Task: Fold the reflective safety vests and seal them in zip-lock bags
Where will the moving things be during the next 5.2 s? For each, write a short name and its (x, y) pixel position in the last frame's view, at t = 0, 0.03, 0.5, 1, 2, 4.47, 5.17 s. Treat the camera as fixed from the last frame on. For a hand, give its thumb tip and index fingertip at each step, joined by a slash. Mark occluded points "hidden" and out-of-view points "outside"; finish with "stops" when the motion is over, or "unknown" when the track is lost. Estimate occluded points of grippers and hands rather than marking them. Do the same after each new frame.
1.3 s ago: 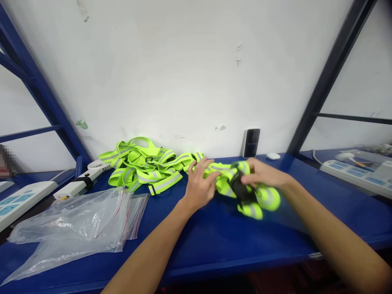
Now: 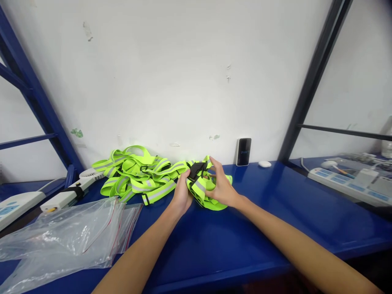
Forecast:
neon yellow reflective strap vest: (206, 185) (206, 185) (202, 184) (207, 185) (207, 197) (212, 190) (228, 193)
left hand: (190, 168)/(198, 168) (190, 168)/(199, 169) (180, 166)/(186, 164) (190, 169)/(196, 170) (206, 196)/(207, 184) (204, 184)/(204, 176) (219, 200)/(217, 177)
right hand: (204, 189)/(209, 157) (204, 188)/(210, 157) (202, 203)/(194, 182) unknown

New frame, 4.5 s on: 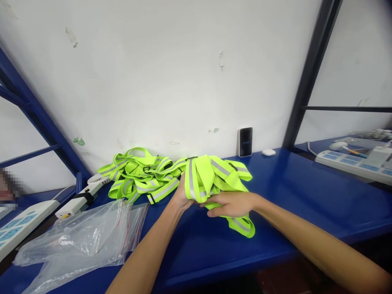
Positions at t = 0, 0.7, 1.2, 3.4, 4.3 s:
neon yellow reflective strap vest: (214, 184) (232, 186) (228, 184) (208, 186) (209, 188)
left hand: (205, 179)/(204, 171) (221, 194)/(217, 171) (215, 184)/(213, 172) (197, 171)/(211, 176) (205, 175)/(204, 169)

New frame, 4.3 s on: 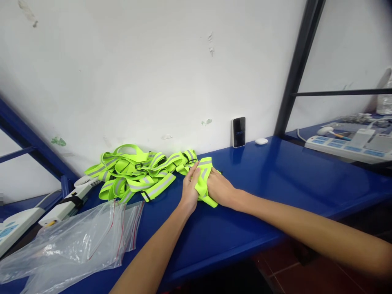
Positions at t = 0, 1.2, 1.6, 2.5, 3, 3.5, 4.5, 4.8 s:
neon yellow reflective strap vest: (205, 181) (195, 180) (199, 180) (203, 170) (205, 160) (204, 172) (197, 177) (195, 178)
left hand: (200, 169)/(198, 162) (182, 172)/(187, 175) (183, 172)/(186, 177) (174, 163)/(178, 158) (210, 171)/(205, 153) (191, 163)/(195, 159) (182, 165)/(188, 169) (182, 165)/(191, 174)
right hand: (200, 182)/(193, 181) (199, 181)/(193, 180) (204, 166)/(204, 161) (210, 165)/(207, 160) (210, 161)/(212, 149) (204, 171)/(203, 165) (200, 191)/(182, 178) (204, 190)/(192, 172)

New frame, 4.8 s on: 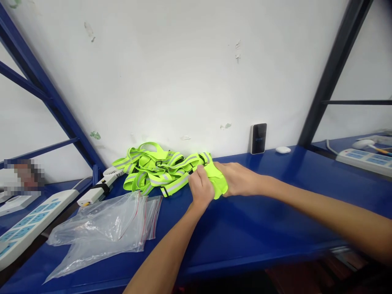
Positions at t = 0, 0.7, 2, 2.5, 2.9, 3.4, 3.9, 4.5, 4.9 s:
neon yellow reflective strap vest: (215, 179) (222, 185) (221, 192) (216, 184) (191, 195) (212, 185) (231, 171) (231, 181) (227, 184)
clear zip-lock bag: (99, 220) (99, 220) (99, 220) (99, 220) (99, 220) (156, 184) (201, 165) (195, 174) (194, 177)
left hand: (203, 165)/(211, 175) (224, 174)/(223, 181) (212, 175)/(217, 159) (187, 203)/(191, 179) (106, 230)/(121, 185) (161, 192)/(170, 167) (209, 176)/(218, 156) (212, 182)/(219, 164) (210, 184)/(214, 165)
right hand: (223, 192)/(211, 173) (230, 198)/(227, 199) (230, 206)/(210, 181) (222, 197)/(212, 174) (199, 209)/(185, 184) (216, 199)/(205, 178) (231, 181)/(222, 165) (223, 181)/(221, 177) (221, 175)/(218, 172)

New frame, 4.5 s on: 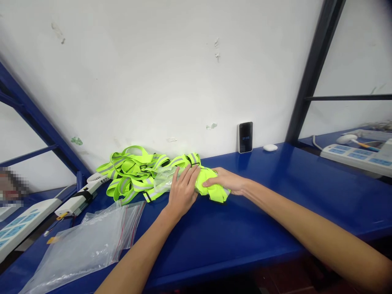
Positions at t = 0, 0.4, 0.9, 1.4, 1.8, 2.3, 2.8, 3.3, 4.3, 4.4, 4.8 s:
neon yellow reflective strap vest: (211, 185) (207, 187) (207, 189) (208, 188) (210, 188) (202, 181) (204, 184) (203, 185) (196, 181) stops
clear zip-lock bag: (173, 180) (173, 182) (171, 185) (172, 186) (174, 186) (167, 186) (170, 188) (173, 185) stops
left hand: (194, 186)/(201, 168) (193, 187)/(196, 168) (195, 194)/(198, 171) (195, 195)/(198, 171) (196, 195)/(201, 173) (191, 190)/(192, 168) (197, 190)/(197, 170) (198, 190)/(199, 170) (204, 192)/(196, 168) (204, 194)/(196, 167) (201, 190)/(196, 164)
right hand: (202, 185)/(201, 180) (201, 179)/(200, 175) (199, 181)/(206, 174) (203, 177)/(200, 175) (204, 173)/(207, 171) (200, 187)/(198, 163) (197, 185)/(203, 175) (202, 177)/(200, 173) (203, 186)/(197, 168) (203, 183)/(198, 168) (200, 183)/(201, 176)

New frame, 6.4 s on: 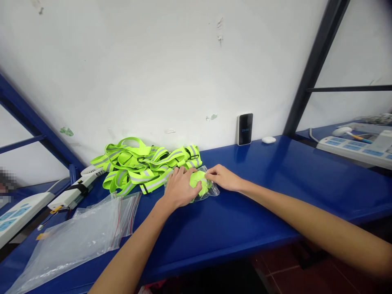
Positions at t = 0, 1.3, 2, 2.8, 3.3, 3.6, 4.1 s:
neon yellow reflective strap vest: (194, 185) (187, 203) (188, 203) stops
clear zip-lock bag: (195, 185) (190, 201) stops
left hand: (200, 182)/(196, 171) (201, 175)/(197, 183) (200, 173)/(199, 178) (198, 171)/(201, 177) (197, 172)/(201, 178) (197, 170)/(198, 178) (197, 170)/(197, 177)
right hand: (205, 176)/(212, 184) (200, 180)/(202, 182) (200, 175)/(200, 179) stops

